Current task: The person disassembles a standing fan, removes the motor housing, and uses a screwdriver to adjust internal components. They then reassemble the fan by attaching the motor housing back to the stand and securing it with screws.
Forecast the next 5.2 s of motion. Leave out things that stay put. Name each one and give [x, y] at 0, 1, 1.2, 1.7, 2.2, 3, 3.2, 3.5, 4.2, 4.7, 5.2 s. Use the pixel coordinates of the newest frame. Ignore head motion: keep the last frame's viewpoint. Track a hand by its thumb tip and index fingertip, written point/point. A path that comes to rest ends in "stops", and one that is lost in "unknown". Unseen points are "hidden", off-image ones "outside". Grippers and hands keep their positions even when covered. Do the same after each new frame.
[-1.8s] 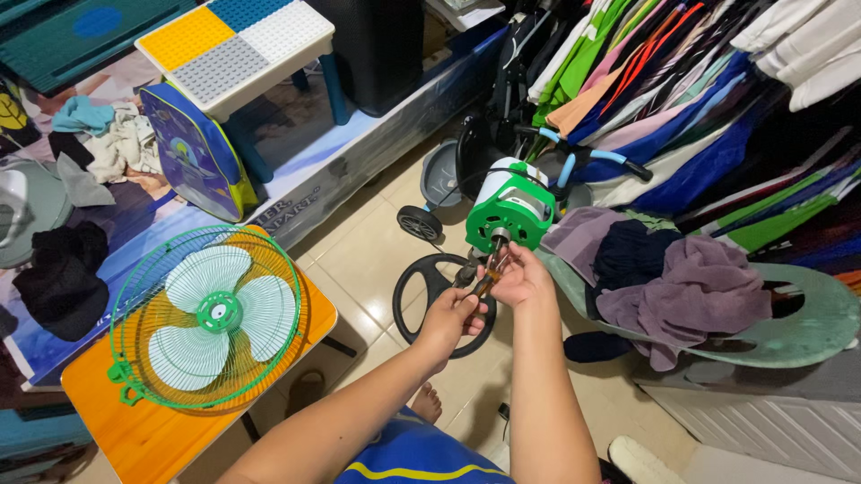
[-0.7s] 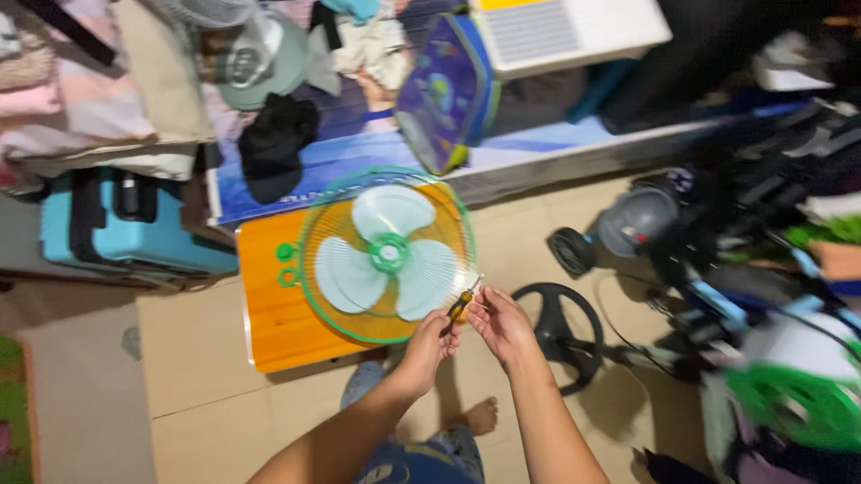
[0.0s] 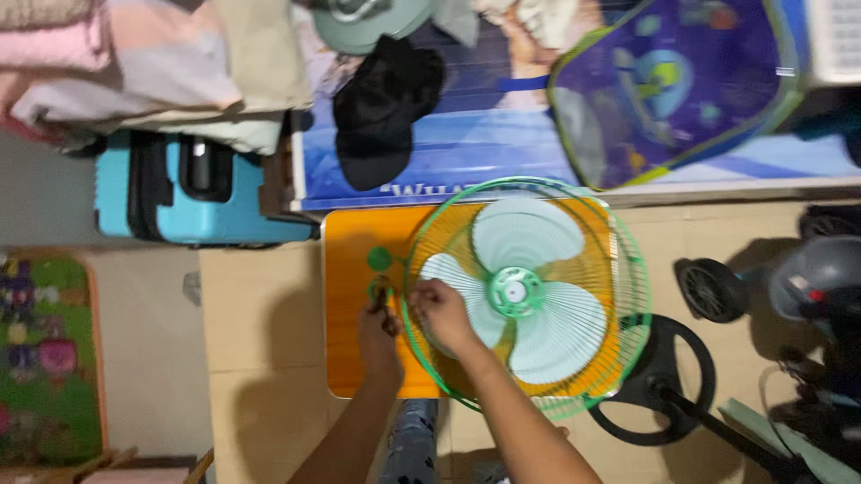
black and yellow screwdriver: [385, 309] [359, 284] [359, 302] [606, 407] outside outside outside outside outside outside outside
left hand: [381, 314]/[384, 310] [361, 297]/[364, 295] [358, 316]/[361, 311] [604, 428]/[603, 407] outside outside outside outside outside outside outside
right hand: [419, 297]/[414, 295] [382, 299]/[383, 287] [371, 313]/[357, 305] [596, 402]/[586, 382] outside outside outside outside outside outside outside

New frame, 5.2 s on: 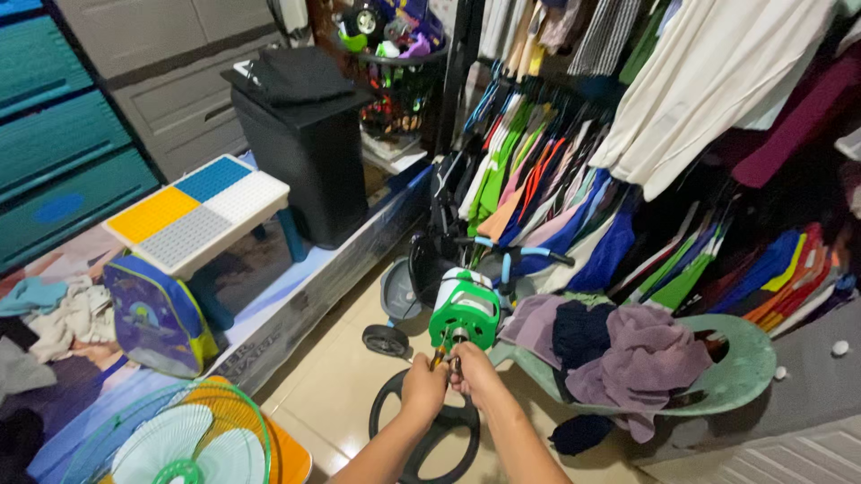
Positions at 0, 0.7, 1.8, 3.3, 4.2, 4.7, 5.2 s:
left hand: [443, 364]/[432, 371] [441, 364]/[432, 358] [447, 359]/[438, 350] [431, 353]/[444, 375] [424, 357]/[427, 361] [434, 357]/[432, 363] [445, 367]/[438, 364]
right hand: [456, 350]/[454, 354] [454, 352]/[451, 356] [455, 351]/[451, 358] [445, 340]/[439, 347] stops

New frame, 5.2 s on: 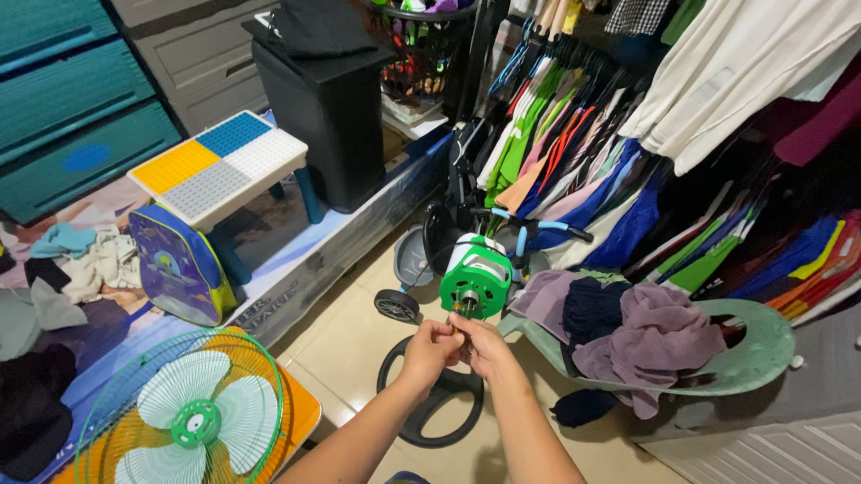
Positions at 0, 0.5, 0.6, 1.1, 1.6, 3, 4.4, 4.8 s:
black and yellow screwdriver: [453, 316] [448, 321] [448, 320] [448, 327] [446, 327] [463, 348] [465, 349] [425, 351]
left hand: [458, 337]/[451, 333] [457, 337]/[447, 331] [452, 333]/[450, 332] [445, 333]/[445, 331] [438, 328]/[447, 332] [460, 298]/[451, 307] [452, 298]/[453, 307] [409, 318]/[422, 321]
right hand: [455, 315]/[452, 323] [454, 320]/[451, 328] [453, 320]/[451, 328] [455, 317]/[453, 327] [455, 320]/[455, 326] [456, 323]/[456, 322] [462, 322]/[456, 325] [420, 349]/[418, 338]

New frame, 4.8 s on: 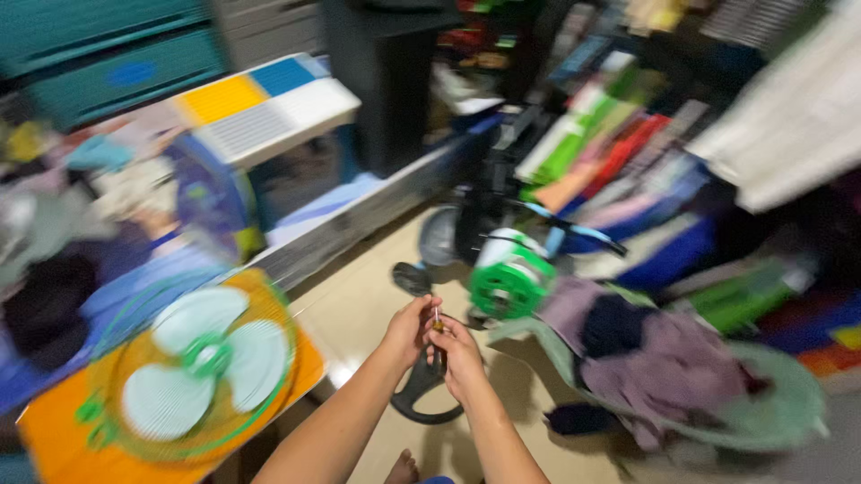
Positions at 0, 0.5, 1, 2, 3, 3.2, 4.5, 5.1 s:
black and yellow screwdriver: [437, 335] [225, 398] [138, 429] [150, 423] [546, 363] [563, 352] [563, 321] [564, 323]
green motor front cover: [506, 288] [506, 288] [506, 288] [506, 288] [506, 288] [545, 295] [535, 294] [531, 297]
left hand: [426, 297]/[438, 302] [187, 386]/[197, 379] [113, 455]/[106, 459] [149, 443]/[152, 439] [484, 307]/[479, 295] [499, 287]/[490, 271] [499, 269]/[497, 265] [497, 270]/[493, 264]
right hand: [432, 332]/[433, 319] [212, 398]/[209, 387] [123, 436]/[118, 427] [131, 419]/[130, 415] [533, 345]/[535, 340] [557, 330]/[562, 318] [560, 299]/[556, 299] [561, 302]/[555, 302]

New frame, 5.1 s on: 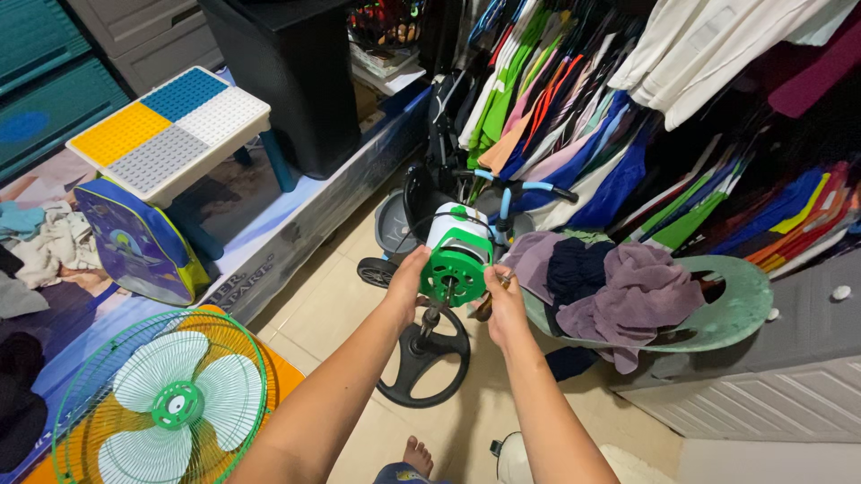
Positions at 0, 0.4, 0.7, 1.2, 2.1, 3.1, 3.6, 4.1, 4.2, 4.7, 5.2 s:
black and yellow screwdriver: [499, 288] [491, 305] [500, 331] [410, 339] [283, 400] [428, 338] [533, 255] [503, 213] [502, 215] [506, 244] [498, 304]
green motor front cover: [453, 273] [452, 284] [457, 304] [362, 343] [238, 416] [206, 392] stops
white fan motor housing on stand: [460, 229] [460, 229] [460, 229] [460, 229] [460, 229] [460, 229] [460, 229] [466, 233] [463, 236] [458, 252] [457, 260]
left hand: [425, 252]/[425, 247] [422, 262]/[423, 257] [426, 281]/[436, 284] [325, 340]/[342, 337] [219, 440]/[219, 427] [374, 329]/[384, 328] [429, 249]/[429, 246] [459, 275]/[467, 285] [456, 276]/[462, 288] [431, 279]/[431, 286] [413, 251]/[413, 257]
right hand: [491, 269]/[489, 269] [489, 278]/[487, 277] [495, 298]/[493, 297] [391, 320]/[392, 312] [263, 400]/[270, 387] [408, 334]/[411, 332] [516, 248]/[513, 240] [485, 214]/[480, 201] [486, 217]/[479, 207] [488, 241]/[487, 238] [478, 299]/[479, 294]

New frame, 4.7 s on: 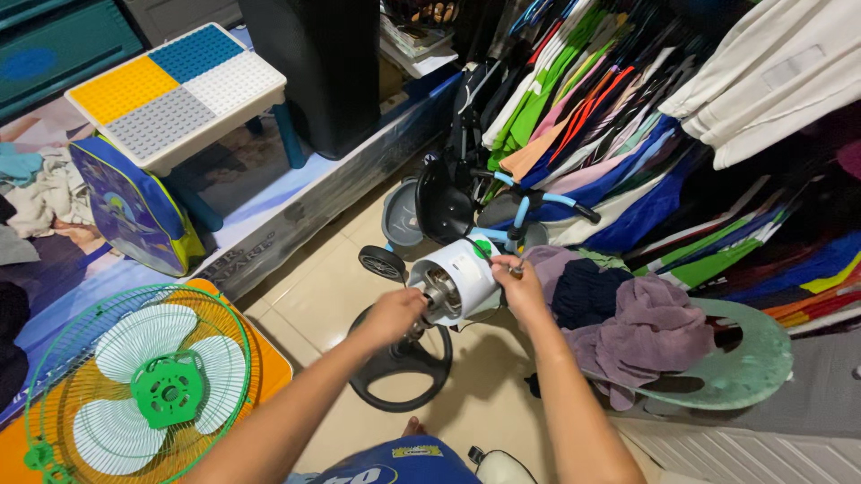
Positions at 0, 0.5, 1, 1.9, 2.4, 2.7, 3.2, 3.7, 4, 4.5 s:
black and yellow screwdriver: [514, 273] [494, 344] [444, 368] [476, 323] [451, 318] [447, 311] [437, 298] [379, 233] [371, 226] [364, 208]
white fan motor housing on stand: [457, 278] [455, 290] [414, 297] [407, 286] [402, 280] [398, 274] [389, 276] [380, 278] [383, 275] [382, 268]
left hand: [424, 303]/[422, 310] [408, 268]/[407, 274] [401, 243]/[401, 240] [401, 295]/[366, 271] [396, 276]/[370, 259] [391, 266]/[370, 251] [381, 270]/[360, 252] [376, 276]/[354, 256] [374, 272]/[353, 253] [373, 261]/[354, 245]
right hand: [495, 266]/[493, 262] [473, 335]/[475, 329] [420, 367]/[420, 350] [458, 321]/[466, 291] [434, 282]/[433, 254] [430, 273]/[429, 248] [419, 264]/[422, 235] [363, 244]/[365, 205] [359, 236]/[363, 204] [356, 223]/[367, 201]

